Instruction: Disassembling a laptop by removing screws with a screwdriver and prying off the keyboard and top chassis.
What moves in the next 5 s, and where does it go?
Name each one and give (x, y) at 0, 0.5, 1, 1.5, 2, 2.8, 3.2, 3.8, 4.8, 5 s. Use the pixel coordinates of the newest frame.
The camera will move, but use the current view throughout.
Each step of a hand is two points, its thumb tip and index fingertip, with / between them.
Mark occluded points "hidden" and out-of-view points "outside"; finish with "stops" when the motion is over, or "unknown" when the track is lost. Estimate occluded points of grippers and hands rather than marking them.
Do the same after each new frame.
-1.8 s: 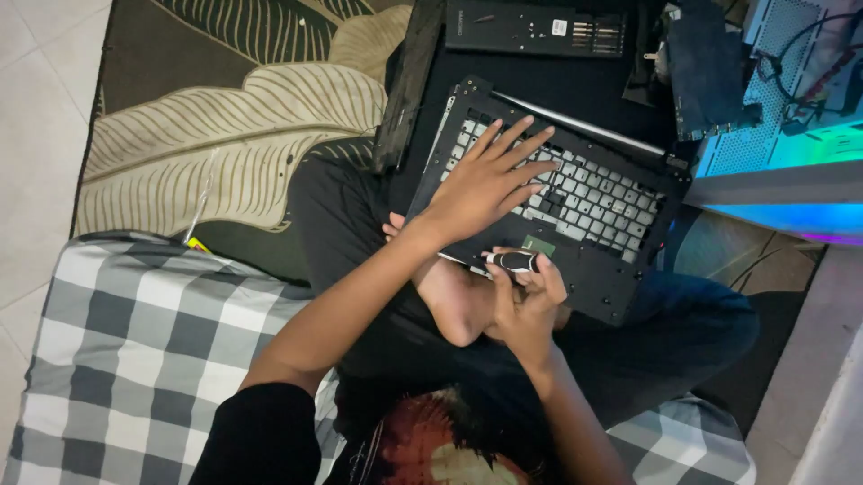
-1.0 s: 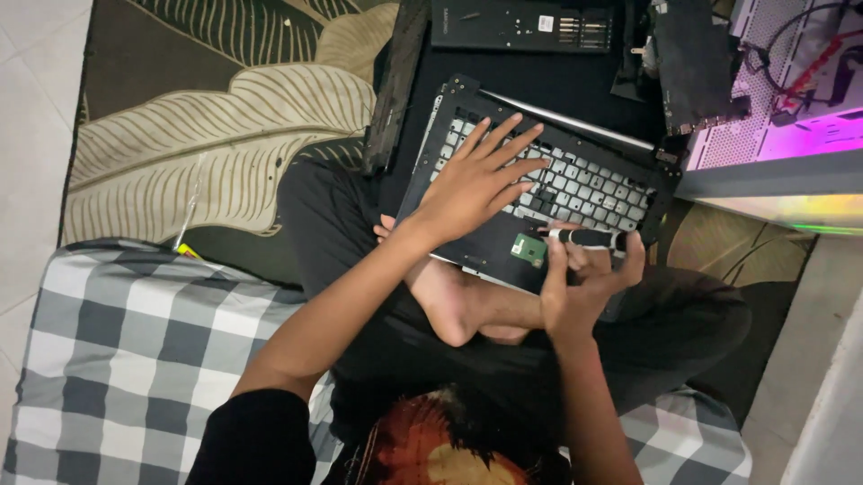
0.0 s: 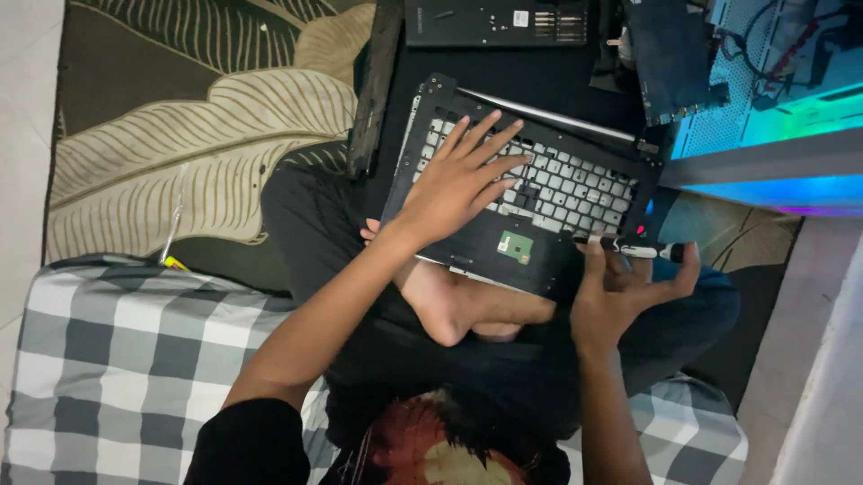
black and white screwdriver: (636, 248) (616, 249) (650, 267) (606, 290) (603, 299) (589, 307) (668, 290) stops
right hand: (601, 248)/(699, 251) (587, 251)/(668, 248) (607, 268)/(715, 270) (580, 298)/(657, 294) (578, 304)/(646, 302) (563, 300)/(589, 300) (634, 284)/(713, 298) (636, 274)/(730, 295) (629, 280)/(713, 301) (627, 281)/(712, 300)

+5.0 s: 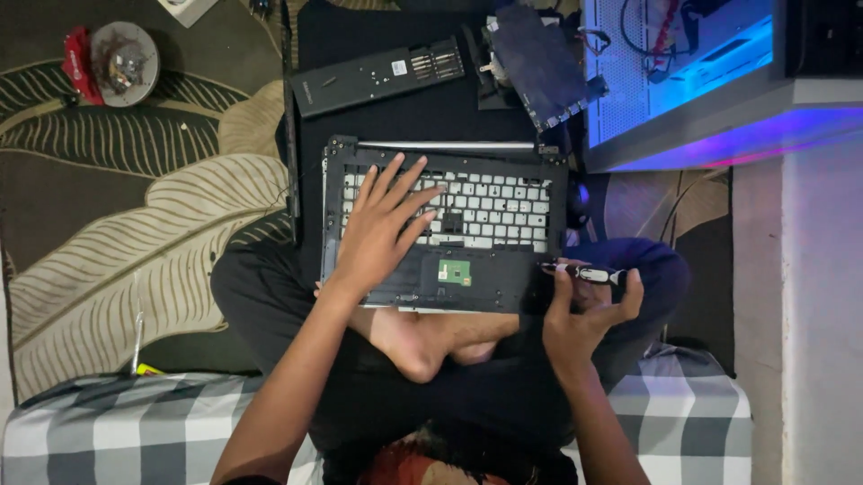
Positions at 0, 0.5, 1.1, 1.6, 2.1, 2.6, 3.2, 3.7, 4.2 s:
black and white screwdriver: (592, 275) (588, 273) (588, 275) (585, 270) (596, 268) (605, 262) (597, 260) (620, 260) (609, 255)
right hand: (562, 276)/(635, 275) (561, 273)/(633, 270) (562, 276)/(635, 274) (560, 273)/(629, 266) (566, 269)/(645, 262) (573, 267)/(658, 254) (563, 264)/(642, 252) (590, 265)/(671, 255) (578, 258)/(656, 245)

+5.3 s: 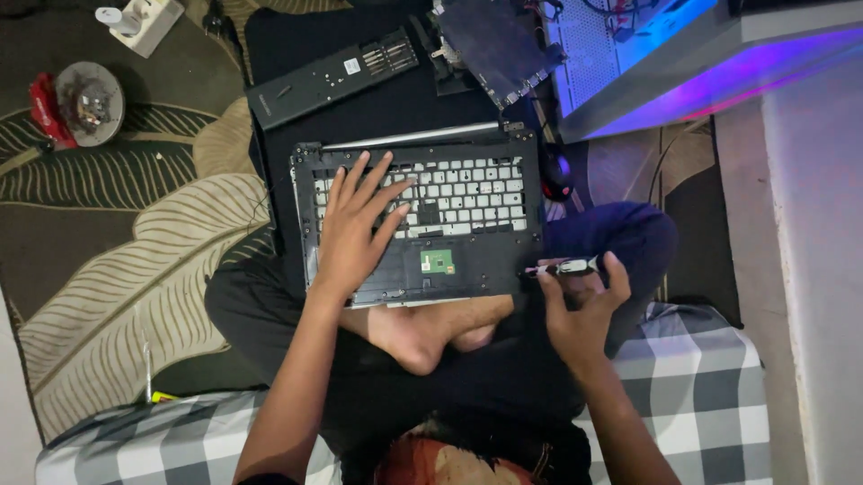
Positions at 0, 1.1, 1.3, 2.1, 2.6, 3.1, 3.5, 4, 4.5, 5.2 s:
black and white screwdriver: (570, 267) (577, 279) (571, 280) (580, 114) (576, 112) (570, 116) (590, 107) (545, 253) (474, 263) (474, 264)
left hand: (407, 204)/(411, 184) (406, 206)/(410, 184) (407, 208)/(411, 185) (402, 204)/(408, 182) (403, 205)/(407, 182) (401, 206)/(406, 182) (400, 205)/(407, 183) (391, 206)/(401, 190) (415, 261)/(414, 214) (415, 262)/(412, 212)
right hand: (545, 279)/(615, 255) (548, 284)/(612, 263) (538, 284)/(598, 266) (553, 133)/(623, 90) (548, 127)/(617, 86) (545, 137)/(605, 94) (556, 124)/(647, 85) (507, 250)/(525, 247) (441, 266)/(448, 256) (440, 267)/(443, 259)

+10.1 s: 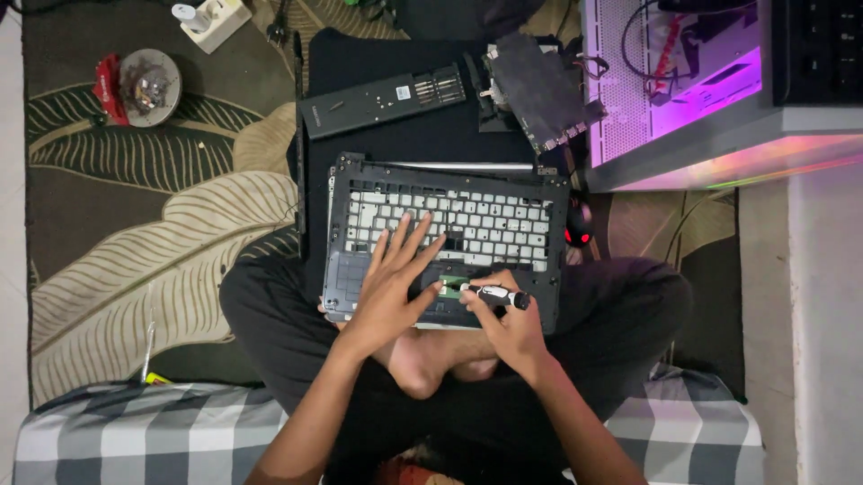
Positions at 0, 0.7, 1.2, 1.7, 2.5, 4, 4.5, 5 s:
black and white screwdriver: (495, 294) (494, 296) (495, 296) (496, 294) (509, 288) (507, 297) (509, 265) (599, 286)
left hand: (441, 283)/(447, 235) (439, 286)/(447, 237) (438, 286)/(447, 237) (439, 286)/(448, 239) (461, 323)/(449, 245) stops
right hand: (466, 296)/(470, 286) (464, 299)/(468, 289) (463, 294)/(467, 290) (465, 294)/(468, 287) (486, 284)/(490, 284) (478, 296)/(485, 293) (479, 274)/(485, 290) (581, 281)/(568, 290)

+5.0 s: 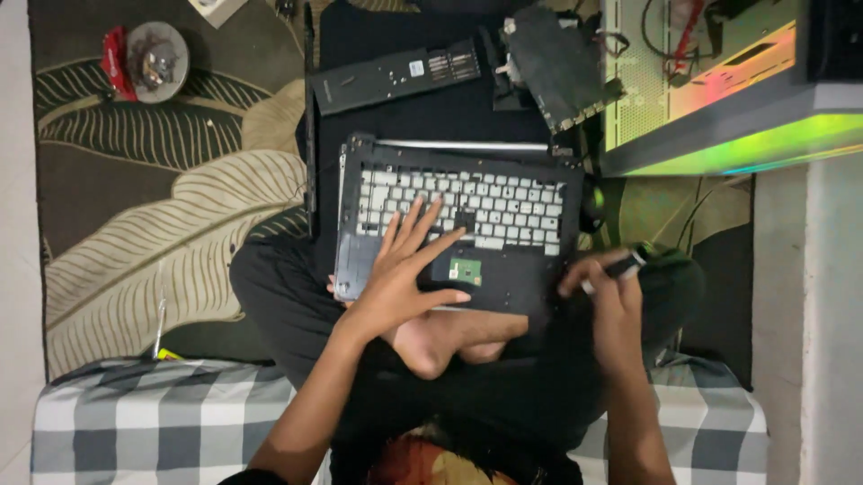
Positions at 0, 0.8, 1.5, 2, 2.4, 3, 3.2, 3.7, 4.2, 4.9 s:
black and white screwdriver: (615, 269) (616, 329) (666, 292) (614, 163) (605, 161) (609, 165) (606, 167) (604, 170) (604, 169) (618, 201)
black laptop top chassis: (457, 228) (460, 262) (443, 258) (443, 258) (442, 259) (441, 258) (441, 258) (441, 258) (443, 259) (447, 250)
left hand: (471, 302)/(466, 229) (342, 321)/(342, 305) (336, 283)/(335, 257) (345, 282)/(332, 260) (345, 282)/(331, 259) (347, 282)/(329, 253) (361, 287)/(317, 249) (361, 287)/(318, 248) (361, 287)/(323, 248) (339, 260)/(324, 248)
right hand: (597, 264)/(583, 273) (577, 332)/(600, 340) (660, 290)/(644, 265) (601, 163)/(646, 153) (584, 162)/(627, 149) (599, 159)/(634, 157) (603, 161)/(630, 161) (608, 163)/(622, 169) (602, 161)/(622, 167) (620, 191)/(643, 200)

